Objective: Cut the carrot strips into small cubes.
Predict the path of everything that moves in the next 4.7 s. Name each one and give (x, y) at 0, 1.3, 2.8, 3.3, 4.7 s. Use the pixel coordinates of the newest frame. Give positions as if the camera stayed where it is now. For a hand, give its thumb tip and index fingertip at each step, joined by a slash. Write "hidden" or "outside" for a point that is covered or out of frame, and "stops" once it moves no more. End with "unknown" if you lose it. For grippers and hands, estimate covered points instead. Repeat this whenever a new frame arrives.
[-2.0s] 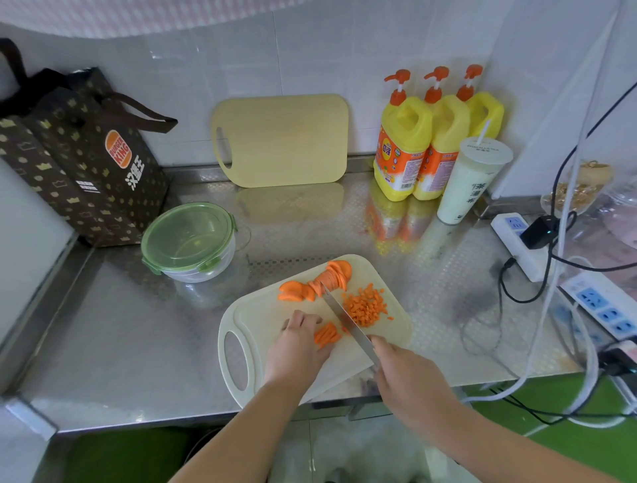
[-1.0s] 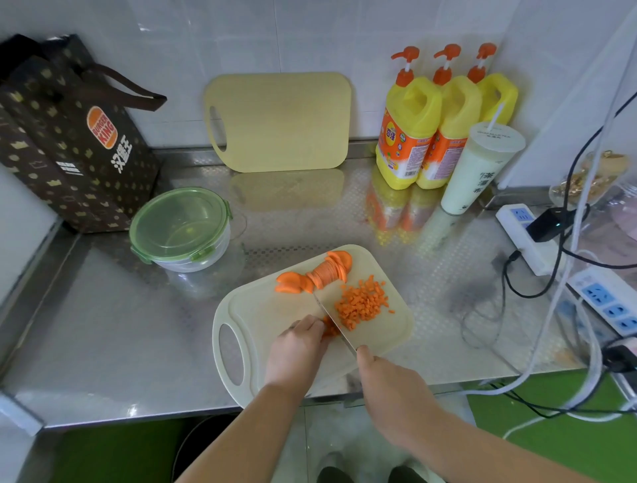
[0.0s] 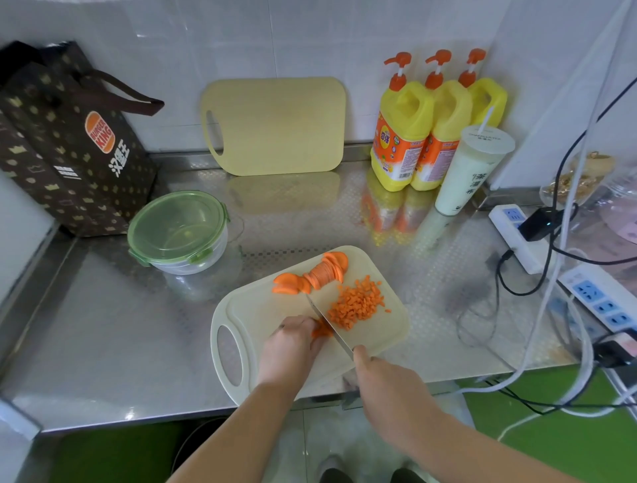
steel cleaver with black handle: (338, 337) (332, 336) (337, 331) (326, 339) (350, 324)
left hand: (327, 329)/(320, 326) (319, 334)/(314, 333) (315, 338)/(312, 335) (314, 333)/(312, 331) (284, 321)/(291, 317)
right hand: (375, 376)/(356, 354) (371, 377)/(351, 356) (357, 362)/(353, 346) (364, 381)/(345, 354) (379, 347)/(369, 335)

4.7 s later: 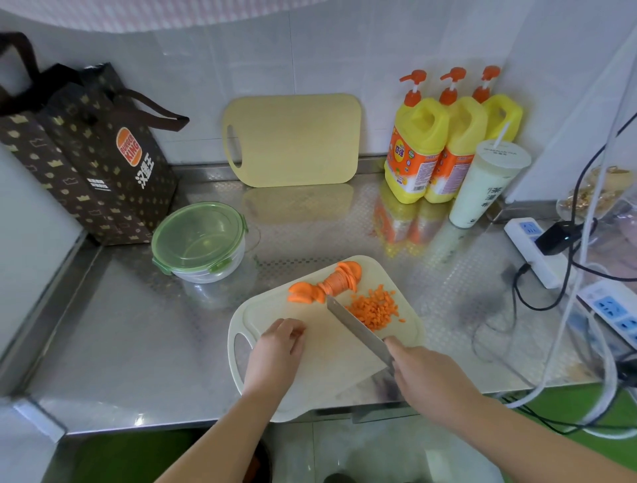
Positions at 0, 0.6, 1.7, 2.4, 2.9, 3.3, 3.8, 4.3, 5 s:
steel cleaver with black handle: (365, 336) (390, 335) (386, 282) (331, 340) (336, 341) (331, 339) (337, 339) stops
small stack of cut carrot pieces: (300, 293) (300, 293) (302, 298) (297, 344) (310, 337) (310, 337) (316, 336) stops
left hand: (300, 332)/(306, 327) (333, 316)/(357, 307) (303, 300)/(302, 294) (310, 355)/(293, 327) (324, 340)/(309, 326) (311, 339)/(302, 328) (313, 327)/(315, 328) (314, 328)/(317, 330) (318, 336)/(315, 331)
right hand: (394, 360)/(385, 348) (465, 353)/(418, 335) (409, 294)/(386, 279) (355, 356)/(364, 369) (362, 359)/(359, 366) (359, 357)/(351, 359) (363, 358)/(355, 361) (358, 363)/(347, 354) (360, 375)/(351, 355)

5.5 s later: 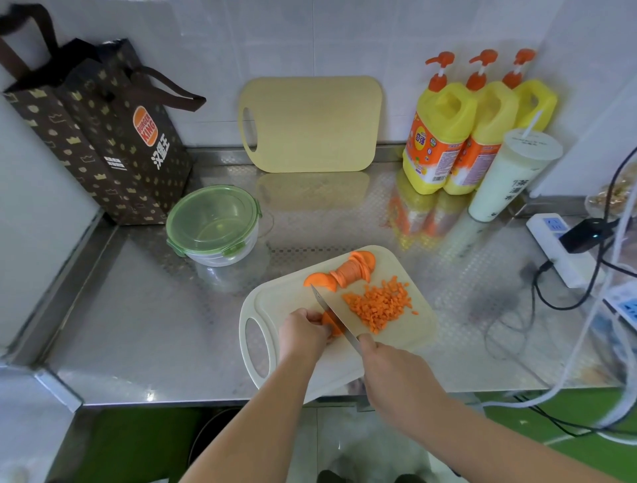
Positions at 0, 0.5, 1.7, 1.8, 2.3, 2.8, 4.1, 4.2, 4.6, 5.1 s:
steel cleaver with black handle: (343, 329) (342, 326) (338, 326) (337, 325) (344, 322) (337, 327) (379, 297) (384, 298) (369, 319) (362, 327)
left hand: (328, 325)/(324, 318) (324, 325)/(322, 319) (327, 324)/(325, 320) (327, 323)/(325, 321) (327, 324)/(328, 321) (324, 324)/(326, 321) (324, 319)/(341, 301) (325, 318)/(340, 301) (338, 333)/(330, 313) (339, 335)/(330, 320)
right hand: (363, 369)/(360, 347) (367, 371)/(358, 345) (362, 358)/(354, 330) (361, 360)/(352, 335) (373, 356)/(361, 336) (363, 360)/(353, 323) (399, 318)/(390, 298) (402, 318)/(394, 296) (402, 349)/(385, 323) (395, 357)/(380, 344)

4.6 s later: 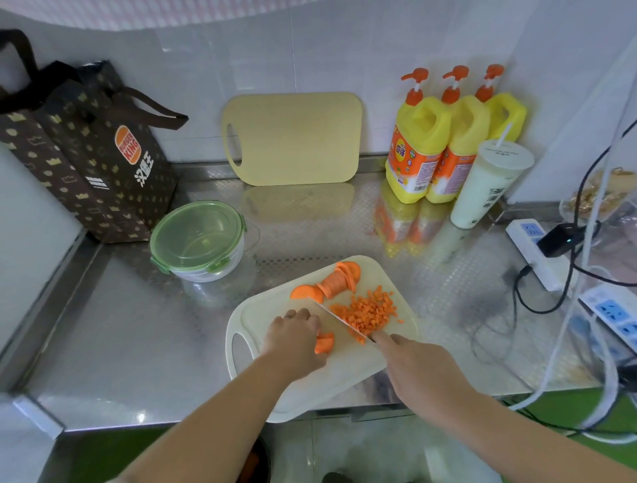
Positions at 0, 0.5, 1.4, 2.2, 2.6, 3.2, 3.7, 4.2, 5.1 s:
steel cleaver with black handle: (354, 330) (349, 338) (349, 341) (352, 339) (351, 342) (348, 342) (353, 336) (346, 347) (346, 343)
left hand: (325, 345)/(318, 325) (327, 347)/(318, 331) (332, 336)/(324, 333) (333, 337)/(326, 330) (334, 337)/(327, 330) (332, 337)/(326, 328) (336, 337)/(327, 328) (333, 340)/(326, 332) (330, 339)/(328, 338)
right hand: (388, 359)/(370, 333) (381, 367)/(367, 354) (374, 369)/(363, 352) (376, 365)/(367, 351) (382, 371)/(368, 351) (378, 372)/(365, 351) (376, 362)/(373, 360) (379, 380)/(368, 363) (374, 368)/(363, 351)

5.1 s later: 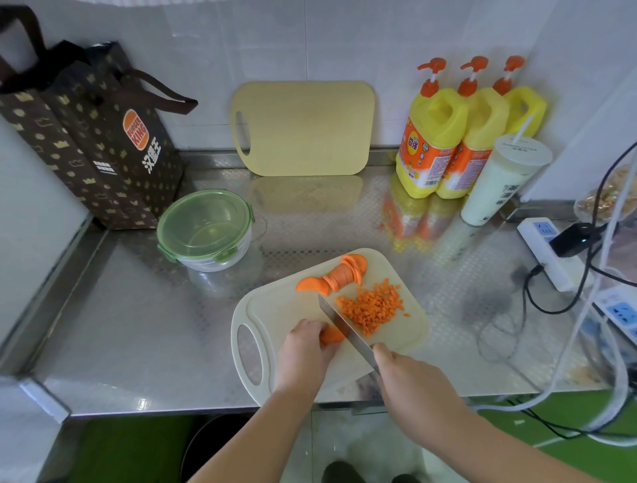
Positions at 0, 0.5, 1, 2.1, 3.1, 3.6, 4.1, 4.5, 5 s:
steel cleaver with black handle: (353, 338) (347, 340) (351, 337) (346, 342) (345, 343) (338, 345) (365, 321) (378, 319) (389, 328)
pile of diced carrot: (371, 306) (371, 306) (371, 306) (371, 306) (371, 306) (371, 306) (371, 306) (371, 301) (383, 296)
left hand: (336, 334)/(333, 332) (338, 332)/(332, 334) (333, 338)/(332, 335) (327, 339)/(328, 337) (321, 339)/(322, 337) (323, 334)/(327, 333) (337, 334)/(343, 333) (301, 299)/(309, 294) (360, 308)/(359, 307)
right hand: (381, 364)/(370, 346) (384, 382)/(368, 361) (378, 363)/(367, 342) (375, 367)/(362, 348) (373, 368)/(361, 349) (378, 380)/(361, 357) (390, 339)/(389, 337) (439, 342)/(397, 320) (450, 325)/(414, 319)

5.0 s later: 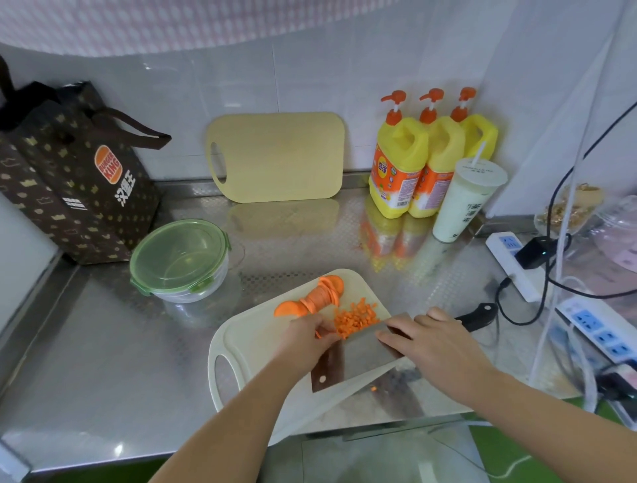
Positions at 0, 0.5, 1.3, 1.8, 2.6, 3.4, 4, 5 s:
steel cleaver with black handle: (365, 351) (359, 341) (365, 286) (318, 317) (316, 338) (300, 361) (310, 365) (306, 362)
small stack of carrot slices: (292, 309) (297, 310) (294, 309) (248, 325) (269, 364) (286, 360) (296, 359) (296, 359)
pile of diced carrot: (355, 320) (342, 319) (341, 327) stops
left hand: (337, 332)/(336, 331) (304, 309)/(313, 308) (292, 308)/(293, 297) (257, 328)/(252, 329) (281, 382)/(268, 339) (279, 361)/(290, 355) (287, 357)/(294, 349) (290, 359)/(288, 354)
right hand: (423, 344)/(389, 340) (428, 354)/(386, 331) (393, 298)/(368, 284) (344, 339)/(351, 347) (337, 354)/(342, 364) (322, 390)/(310, 380) (332, 386)/(314, 368) (333, 384)/(321, 372)

